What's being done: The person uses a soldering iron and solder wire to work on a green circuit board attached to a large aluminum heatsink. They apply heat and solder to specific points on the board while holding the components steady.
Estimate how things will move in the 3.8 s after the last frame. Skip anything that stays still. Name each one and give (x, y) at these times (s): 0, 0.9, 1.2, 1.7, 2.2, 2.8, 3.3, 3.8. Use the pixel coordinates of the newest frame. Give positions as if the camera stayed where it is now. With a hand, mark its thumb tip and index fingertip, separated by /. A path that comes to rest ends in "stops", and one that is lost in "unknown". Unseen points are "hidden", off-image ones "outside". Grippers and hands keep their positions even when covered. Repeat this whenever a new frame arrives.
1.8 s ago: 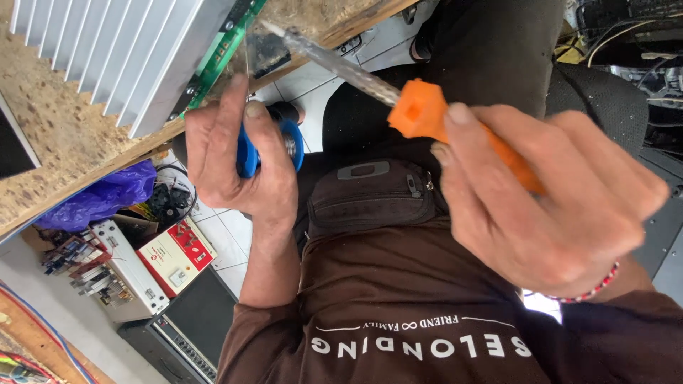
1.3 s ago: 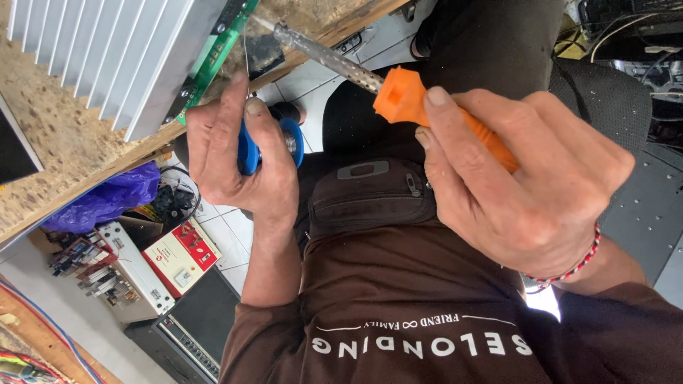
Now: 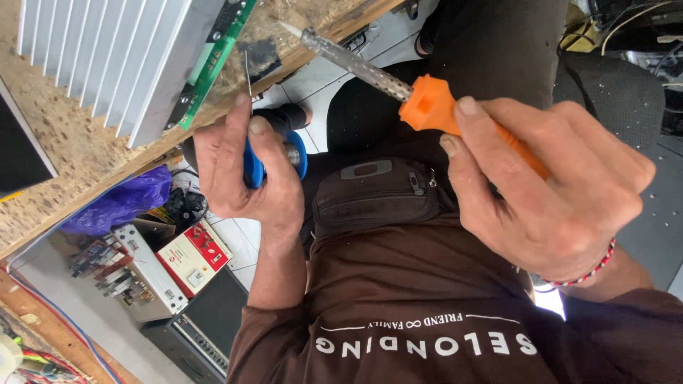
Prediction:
orange-handled soldering iron: (430, 105) (426, 83) (453, 67) (436, 56) (428, 56) (423, 63) stops
blue spool of solder wire: (271, 158) (274, 143) (288, 138) (295, 110) (294, 105) (299, 99) (297, 93) (298, 89)
left hand: (251, 117)/(238, 101) (253, 94)/(242, 76) (271, 87)/(261, 67) (273, 57)/(265, 31) (272, 49)/(263, 18) (275, 41)/(270, 14) (275, 34)/(269, 8) (277, 30)/(268, 2)
right hand: (465, 113)/(462, 110) (459, 95)/(457, 87) (489, 83)/(489, 69) (478, 71)/(469, 58) (483, 62)/(464, 58) (481, 62)/(457, 74) (485, 61)/(458, 75) (492, 56)/(457, 78)

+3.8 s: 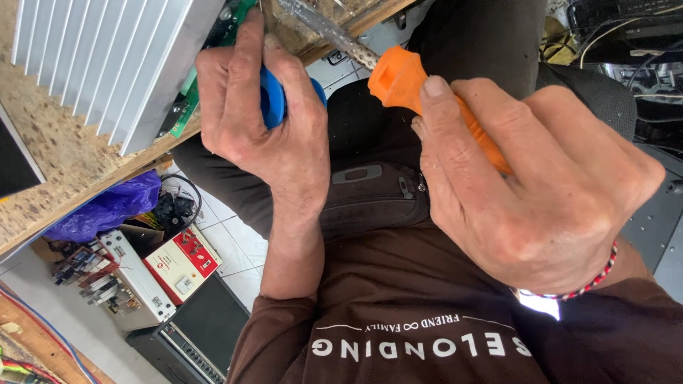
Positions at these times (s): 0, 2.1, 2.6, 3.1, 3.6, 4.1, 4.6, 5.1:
orange-handled soldering iron: (398, 78) hidden (468, 101) (476, 112) (425, 91) (379, 118) (367, 114) (360, 119)
blue spool of solder wire: (285, 98) (248, 210) (330, 212) (291, 203) (249, 197) (200, 160) (204, 157) (205, 155)
left hand: (264, 43)/(255, 17) (249, 176)/(240, 175) (380, 200)/(327, 154) (314, 208)/(300, 179) (262, 173)/(273, 171) (208, 123)/(201, 115) (210, 119)/(205, 111) (211, 119)/(206, 111)
right hand: (463, 72)/(432, 91) (607, 17)/(606, 64) (375, 162)/(391, 148) (366, 170)/(393, 143) (404, 170)/(430, 87) (413, 147)/(405, 120) (402, 143)/(390, 119) (395, 146)/(379, 131)

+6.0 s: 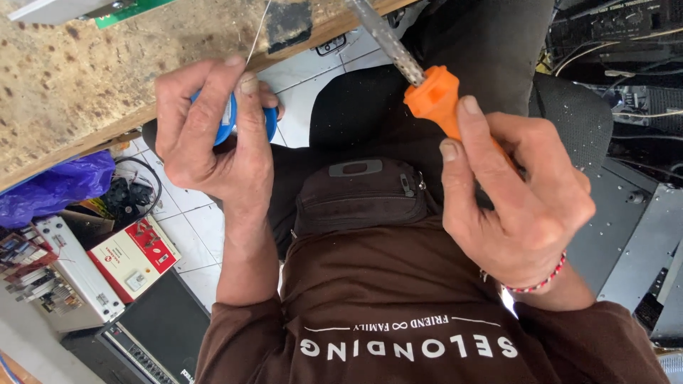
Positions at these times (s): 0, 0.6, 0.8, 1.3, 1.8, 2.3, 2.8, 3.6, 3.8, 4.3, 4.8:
orange-handled soldering iron: (433, 95) (423, 91) (422, 94) (451, 90) (442, 73) (459, 80) (453, 66) (443, 81) (440, 85) (430, 94) (427, 95)
blue spool of solder wire: (233, 117) (236, 114) (236, 114) (238, 117) (228, 129) (231, 129) (234, 124) (248, 118) (252, 116) (257, 118) (258, 116)
left hand: (244, 74)/(240, 62) (247, 70)/(244, 57) (250, 69)/(245, 57) (252, 74)/(246, 63) (238, 88)/(235, 77) (244, 90)/(239, 79) (250, 81)/(244, 71) (254, 72)/(251, 60) (258, 73)/(257, 62) stops
right hand: (462, 129)/(466, 106) (454, 123)/(454, 103) (453, 129)/(453, 107) (481, 124)/(483, 101) (476, 101)/(472, 80) (494, 114)/(489, 98) (495, 101)/(483, 81) (481, 109)/(475, 95) (485, 114)/(471, 100) (466, 122)/(460, 114) (473, 126)/(458, 110)

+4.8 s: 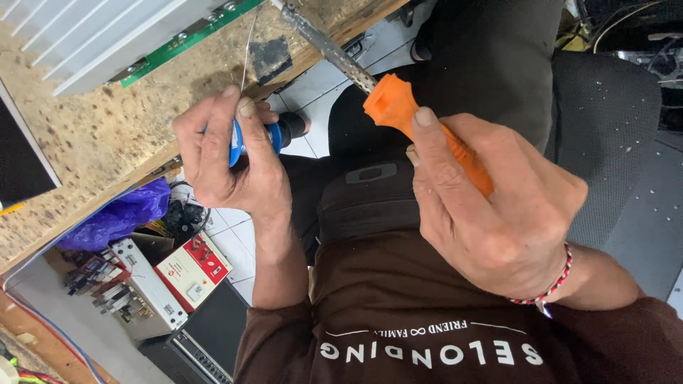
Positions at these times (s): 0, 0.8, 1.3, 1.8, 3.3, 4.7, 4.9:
orange-handled soldering iron: (391, 102) (391, 104) (406, 107) (395, 100) (402, 99) (410, 87) (410, 86)
blue spool of solder wire: (244, 141) (244, 138) (242, 142) (246, 138) (247, 142) (253, 132) (253, 130)
left hand: (242, 104)/(238, 92) (241, 99)/(238, 90) (240, 106)/(234, 95) (240, 99)/(241, 89) (242, 104)/(239, 92) (246, 89)/(242, 78) (247, 88)/(243, 75)
right hand: (446, 125)/(417, 114) (438, 127)/(420, 117) (451, 128)/(437, 117) (440, 121)/(425, 110) (442, 121)/(432, 111) (468, 106)/(442, 95) (466, 103)/(440, 94)

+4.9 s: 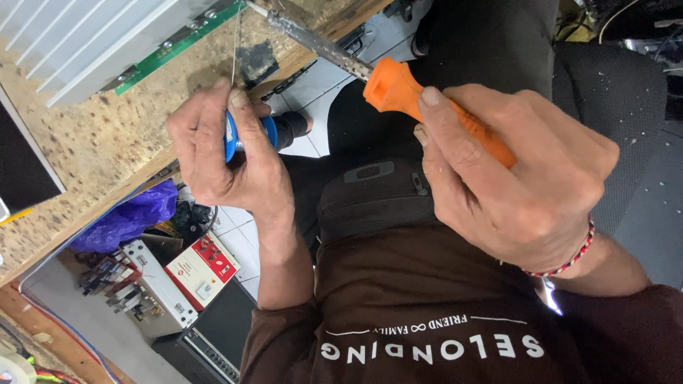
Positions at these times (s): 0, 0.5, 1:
orange-handled soldering iron: (392, 86) (393, 76) (419, 73)
blue spool of solder wire: (240, 134) (241, 159) (251, 189)
left hand: (233, 93)/(227, 81) (235, 123)/(227, 113) (256, 160)/(250, 155)
right hand: (450, 102)/(421, 94) (490, 88)/(421, 93) (493, 104)/(454, 106)

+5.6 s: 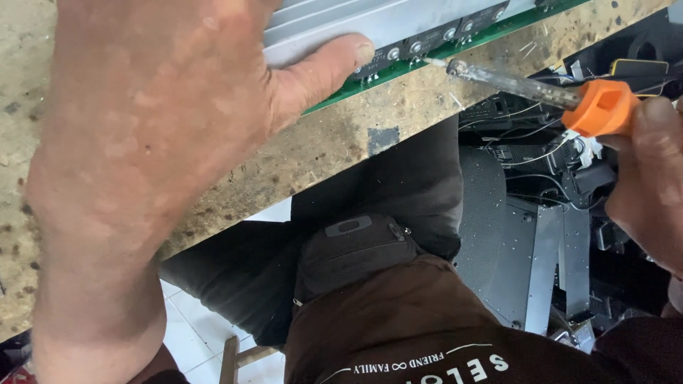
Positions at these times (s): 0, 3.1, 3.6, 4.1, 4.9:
orange-handled soldering iron: (602, 109) (591, 112) (587, 112) (580, 129) (561, 137)
right hand: (600, 145)/(599, 105) (612, 123)/(629, 168) (608, 125)/(626, 161) (599, 154)/(613, 166) (579, 175)/(598, 150)

